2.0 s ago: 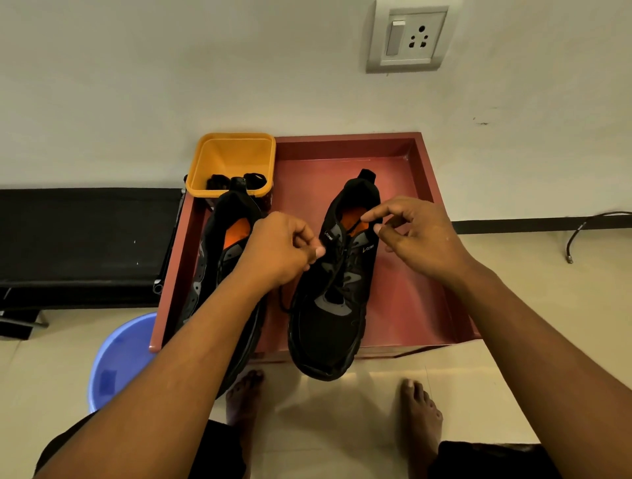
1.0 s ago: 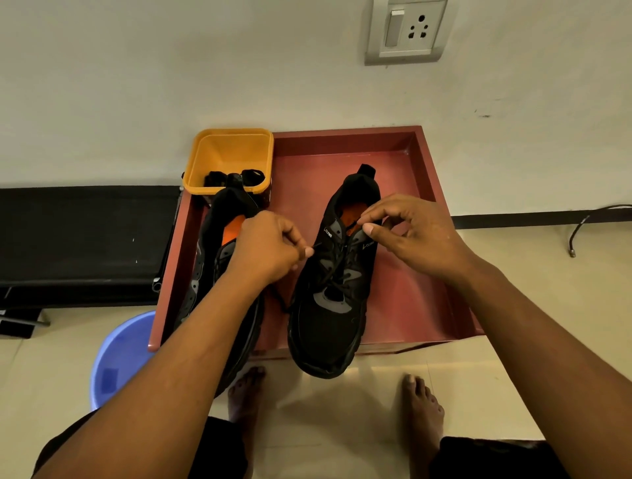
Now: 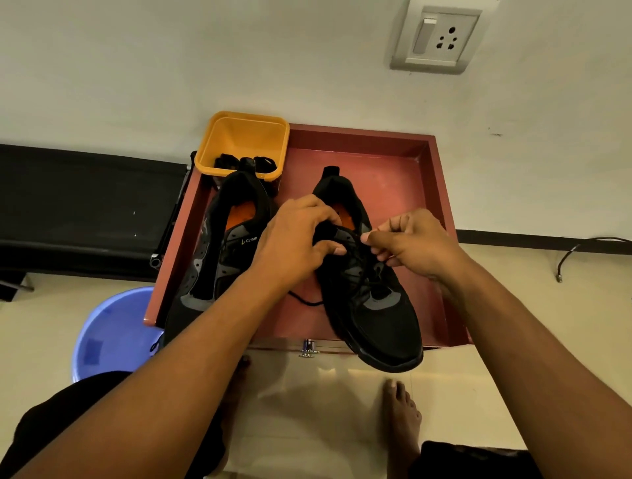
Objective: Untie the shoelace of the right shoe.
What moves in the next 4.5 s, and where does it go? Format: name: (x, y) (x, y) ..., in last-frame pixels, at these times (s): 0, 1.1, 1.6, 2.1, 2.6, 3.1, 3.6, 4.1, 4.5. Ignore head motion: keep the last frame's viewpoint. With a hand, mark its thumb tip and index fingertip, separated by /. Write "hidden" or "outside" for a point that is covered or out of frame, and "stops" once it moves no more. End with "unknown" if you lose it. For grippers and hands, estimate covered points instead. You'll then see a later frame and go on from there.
black shoelace: (361, 259) (373, 249) (378, 244) (377, 251) (375, 248) (375, 253) stops
left hand: (346, 248)/(340, 221) (334, 233)/(346, 209) (335, 231)/(346, 209) (335, 233)/(346, 209) (337, 232)/(347, 208) (338, 231)/(346, 206) (337, 232)/(346, 207) (324, 219)/(341, 196) (361, 234)/(355, 240)
right hand: (363, 236)/(369, 245) (393, 224)/(393, 224) (408, 223)/(406, 221) (393, 225)/(392, 222) (411, 210)/(407, 206) (395, 224)/(393, 219) (403, 217)/(400, 203) (410, 231)/(406, 219) (377, 233)/(371, 218)

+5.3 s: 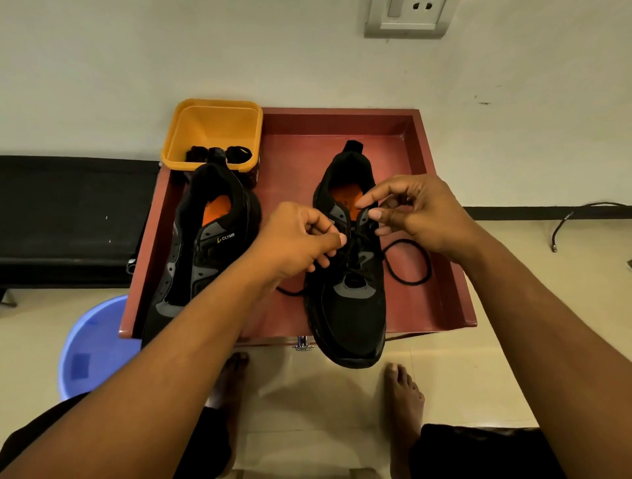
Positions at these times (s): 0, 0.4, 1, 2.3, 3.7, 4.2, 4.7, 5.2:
black laced sneaker with orange insole: (348, 257) (345, 262) (345, 262) (342, 262) (338, 262) stops
black shoelace: (355, 251) (350, 255) (351, 257) (349, 258) (338, 252) (334, 251) (339, 253) (339, 253)
left hand: (343, 239)/(334, 242) (333, 250)/(327, 249) (341, 244)/(330, 243) (335, 240)/(327, 234) (318, 224)/(316, 222) (310, 215)/(310, 216) (328, 231)/(330, 224) (325, 225)/(323, 215)
right hand: (372, 215)/(361, 205) (372, 221)/(363, 210) (371, 222)/(362, 213) (363, 220)/(359, 212) (364, 211)/(357, 214) (357, 209)/(355, 213) stops

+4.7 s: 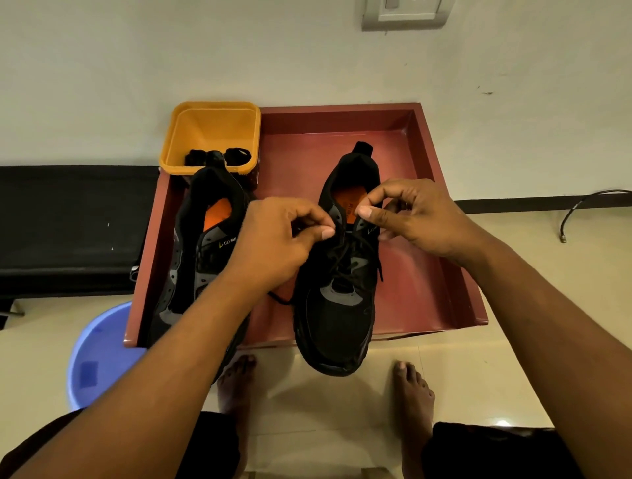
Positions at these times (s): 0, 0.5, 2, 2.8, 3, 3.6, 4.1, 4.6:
black laced sneaker with orange insole: (341, 261) (340, 261) (349, 251) stops
black shoelace: (343, 253) (343, 253) (352, 247) (353, 249) (354, 246) (356, 244) stops
left hand: (331, 230)/(333, 224) (328, 225)/(325, 215) (325, 210)/(327, 185) (339, 226)/(339, 199) (338, 226)/(338, 198) (337, 226)/(337, 198) (333, 232)/(339, 200) (333, 231)/(338, 198)
right hand: (361, 207)/(360, 212) (359, 207)/(360, 212) (371, 217)/(378, 228) (363, 219)/(367, 230) (372, 225)/(372, 233) (383, 214)/(382, 218) (370, 223)/(369, 218) (389, 207)/(388, 203)

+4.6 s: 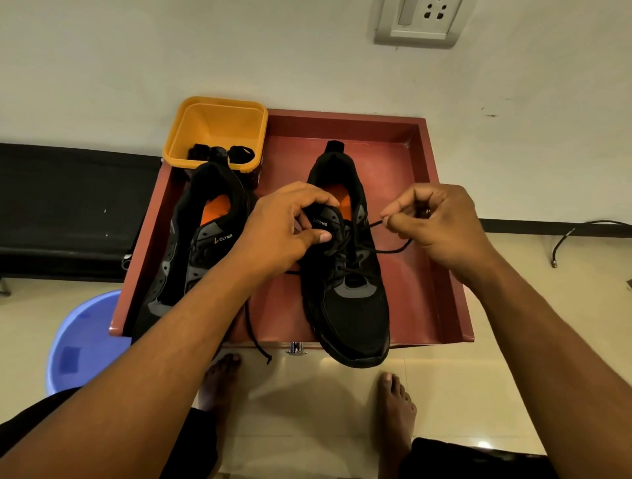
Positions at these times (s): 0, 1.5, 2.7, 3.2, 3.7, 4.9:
black shoelace: (355, 252) (357, 255) (349, 255) (348, 253) (347, 263) (342, 272)
left hand: (328, 236)/(337, 204) (329, 236)/(337, 203) (322, 239)/(332, 205) (315, 223)/(315, 217) (341, 285)/(328, 276) (326, 264)/(318, 265)
right hand: (386, 217)/(385, 213) (376, 225)/(375, 222) (365, 229)/(361, 219) (376, 213)/(366, 183) (351, 229)/(355, 207) (346, 222)/(353, 225)

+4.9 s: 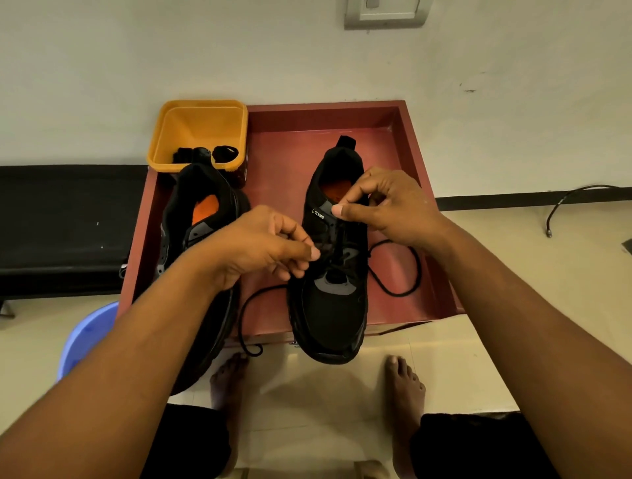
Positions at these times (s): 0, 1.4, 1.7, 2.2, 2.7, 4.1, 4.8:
black shoelace: (336, 259) (329, 254) (329, 254) (333, 254) (335, 251) (329, 247) (331, 247)
left hand: (319, 252)/(311, 254) (310, 235)/(304, 230) (303, 229)/(300, 223) (311, 231)/(313, 226) (317, 232)/(317, 223) (304, 210)/(305, 211) (317, 235)/(320, 213)

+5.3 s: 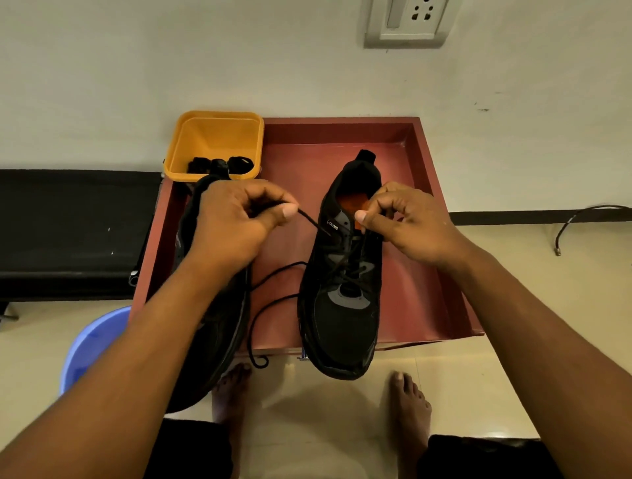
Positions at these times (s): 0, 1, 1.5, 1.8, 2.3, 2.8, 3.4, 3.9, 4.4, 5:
black laced sneaker with orange insole: (345, 267) (348, 260) (349, 259) (348, 259) (347, 257) (348, 256) (358, 250) (362, 247) stops
black shoelace: (340, 257) (358, 266) (362, 264) (362, 262) (360, 264) (365, 259) (376, 256) (378, 252) (387, 249) (384, 252)
left hand: (292, 211)/(295, 206) (332, 239)/(336, 212) (330, 239)/(340, 217) (326, 237)/(340, 215) (321, 237)/(340, 210) (316, 242)/(341, 207) (307, 242)/(333, 202) (317, 237)/(336, 199) (324, 233)/(340, 199) (326, 233)/(340, 198)
right hand: (357, 214)/(366, 230) (358, 243)/(365, 253) (379, 235)/(374, 246) (384, 231)/(380, 239) (374, 237)/(370, 229) (393, 215)/(388, 212) (391, 222)/(386, 217) (394, 221)/(389, 211) (401, 213)/(396, 205) (388, 223)/(385, 217)

